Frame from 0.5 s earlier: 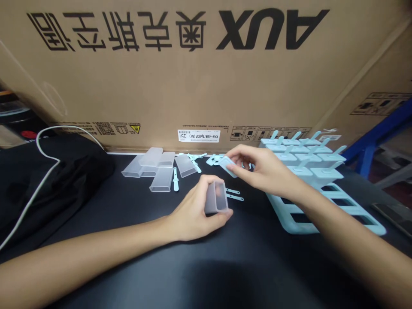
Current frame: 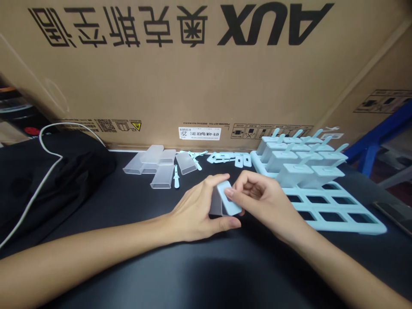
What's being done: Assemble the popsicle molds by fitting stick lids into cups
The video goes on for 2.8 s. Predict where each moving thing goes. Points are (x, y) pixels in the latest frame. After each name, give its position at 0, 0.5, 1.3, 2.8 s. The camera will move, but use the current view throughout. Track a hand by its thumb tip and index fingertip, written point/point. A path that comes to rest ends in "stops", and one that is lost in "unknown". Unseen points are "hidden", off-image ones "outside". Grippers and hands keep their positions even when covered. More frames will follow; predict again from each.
translucent popsicle cup: (216, 203) (213, 206) (209, 209) (205, 217)
light blue slotted lid: (229, 197) (232, 206) (228, 210) (218, 217)
light blue popsicle stick: hidden hidden (231, 193) (236, 214)
left hand: (239, 224)/(226, 174) (237, 223)/(229, 192) (228, 219)/(231, 200) (215, 230)/(228, 225)
right hand: (223, 189)/(239, 196) (221, 196)/(236, 215) (238, 194)/(240, 208) (233, 222)/(223, 215)

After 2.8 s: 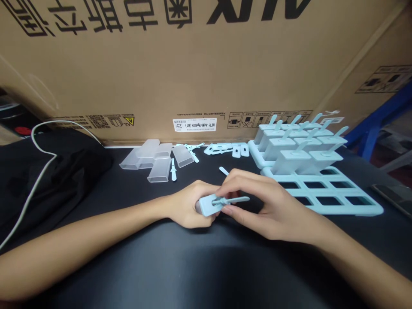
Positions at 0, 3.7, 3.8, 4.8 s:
translucent popsicle cup: (202, 207) hidden (358, 162) (358, 162)
translucent popsicle cup: (182, 155) (187, 158) (189, 159) (219, 199)
light blue slotted lid: (210, 204) hidden (362, 155) (362, 155)
light blue slotted lid: (236, 151) (236, 151) (236, 151) (238, 163)
light blue popsicle stick: (230, 201) (375, 146) stops
left hand: (212, 218)/(224, 213) (187, 158)/(184, 159) (189, 160)/(187, 161) (228, 222)/(223, 192)
right hand: (228, 209)/(217, 202) (354, 132)/(335, 122) (292, 155)/(280, 147) (241, 170)/(244, 172)

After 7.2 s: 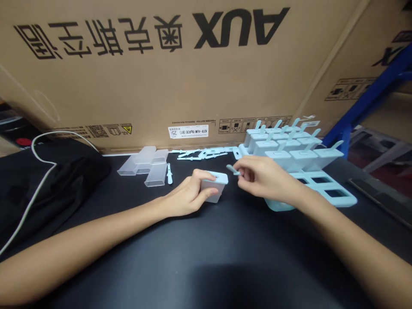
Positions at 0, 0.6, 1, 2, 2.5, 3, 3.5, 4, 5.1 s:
translucent popsicle cup: (213, 190) (213, 191) (213, 189) (213, 192) (229, 191) (284, 173) (284, 174) (282, 174) (285, 173)
translucent popsicle cup: (156, 174) (156, 174) (156, 174) (156, 174) (156, 174) (156, 174) (156, 174) (156, 174) (187, 210)
light blue slotted lid: (216, 178) (215, 180) (214, 178) (215, 182) (231, 180) (290, 163) stops
light blue popsicle stick: (234, 171) (227, 169) (226, 165) (216, 174) (234, 172) (295, 156) (296, 157) (296, 155) (291, 163)
left hand: (213, 190)/(214, 178) (215, 193)/(206, 183) (215, 193)/(206, 183) (216, 198)/(209, 182) (218, 203)/(216, 182) (220, 198)/(224, 192) (221, 200)/(221, 198) (222, 202)/(220, 204) (185, 228)/(194, 201)
right hand: (243, 177)/(236, 175) (224, 174)/(223, 173) (226, 171)/(230, 175) (221, 188)/(220, 182) (241, 188)/(238, 184) (303, 163)/(309, 153) (299, 173)/(298, 163) (279, 164)/(297, 163) (228, 172)/(232, 169)

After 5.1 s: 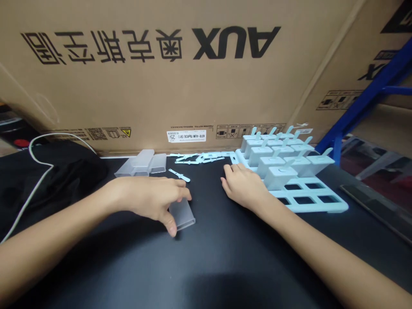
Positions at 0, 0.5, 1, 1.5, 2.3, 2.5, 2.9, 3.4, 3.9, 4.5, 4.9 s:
translucent popsicle cup: (182, 214) (208, 228) (201, 189) (202, 188) (197, 199) (197, 198) (198, 199) (204, 200) (205, 201) (206, 195) (205, 195)
light blue slotted lid: (234, 160) (222, 174) (231, 178) (220, 180) (196, 192) (195, 190) (197, 191) (203, 192) (205, 192) (208, 186) (206, 185)
left hand: (180, 232)/(189, 206) (218, 251)/(214, 219) (209, 205)/(207, 183) (208, 194)/(198, 181) (205, 202)/(199, 191) (204, 198)/(198, 189) (205, 200)/(200, 189) (208, 205)/(205, 189) (208, 207)/(209, 191) (208, 202)/(215, 192) (208, 200)/(210, 183)
right hand: (223, 177)/(227, 174) (225, 177)/(226, 174) (229, 178)/(233, 176) (219, 176)/(212, 175) (204, 183)/(198, 192) (204, 182)/(198, 189) (206, 179)/(204, 189) (207, 168)/(203, 183) (213, 166)/(213, 165) (212, 163)/(210, 163) (215, 162)/(210, 159)

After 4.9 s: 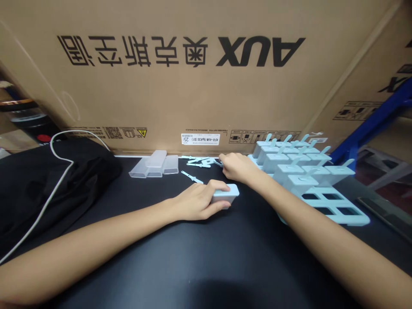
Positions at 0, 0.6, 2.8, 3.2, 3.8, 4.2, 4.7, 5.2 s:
translucent popsicle cup: (223, 200) (222, 199) (322, 186) (322, 186) (321, 186) (326, 187) stops
light blue slotted lid: (227, 190) (224, 187) (328, 179) (328, 178) (327, 177) (330, 181) hidden hidden
light blue popsicle stick: (218, 162) (235, 158) (338, 173) (338, 172) (340, 170) hidden hidden hidden
light blue popsicle stick: (192, 177) hidden (188, 172) (194, 173) (201, 174) (203, 175) (205, 175) (208, 176)
left hand: (226, 205)/(227, 188) (228, 204)/(225, 183) (215, 190)/(214, 187) (215, 191)/(217, 188) (217, 195)/(221, 194) (218, 195)/(221, 196) (218, 195)/(222, 196) (218, 191)/(218, 188)
right hand: (228, 167)/(223, 164) (237, 167)/(235, 160) (332, 179)/(330, 178) unknown

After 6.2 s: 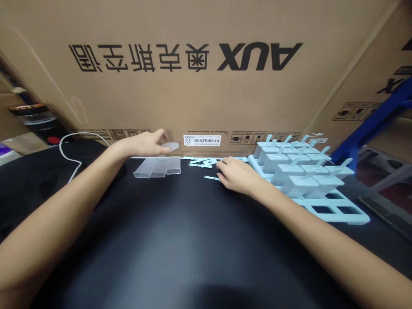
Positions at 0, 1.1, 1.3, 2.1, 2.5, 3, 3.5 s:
translucent popsicle cup: (167, 148) (219, 188) (219, 183) (215, 195) (213, 199) (212, 200) (213, 195)
light blue slotted lid: hidden (231, 186) (233, 183) (221, 194) (220, 196) (217, 198) (219, 194)
light blue popsicle stick: (212, 178) (212, 178) (212, 178) (212, 178) (220, 178) (225, 173) (237, 182)
left hand: (170, 152)/(167, 142) (230, 204)/(228, 175) (230, 204)/(223, 172) (228, 213)/(228, 189) (225, 211)/(223, 190) (224, 207)/(222, 193) (223, 209)/(215, 188)
right hand: (221, 174)/(222, 173) (232, 187)/(235, 189) (234, 185)/(235, 188) (219, 190)/(225, 205) (232, 182)/(226, 180) (237, 181)/(240, 185) (242, 174)/(251, 185)

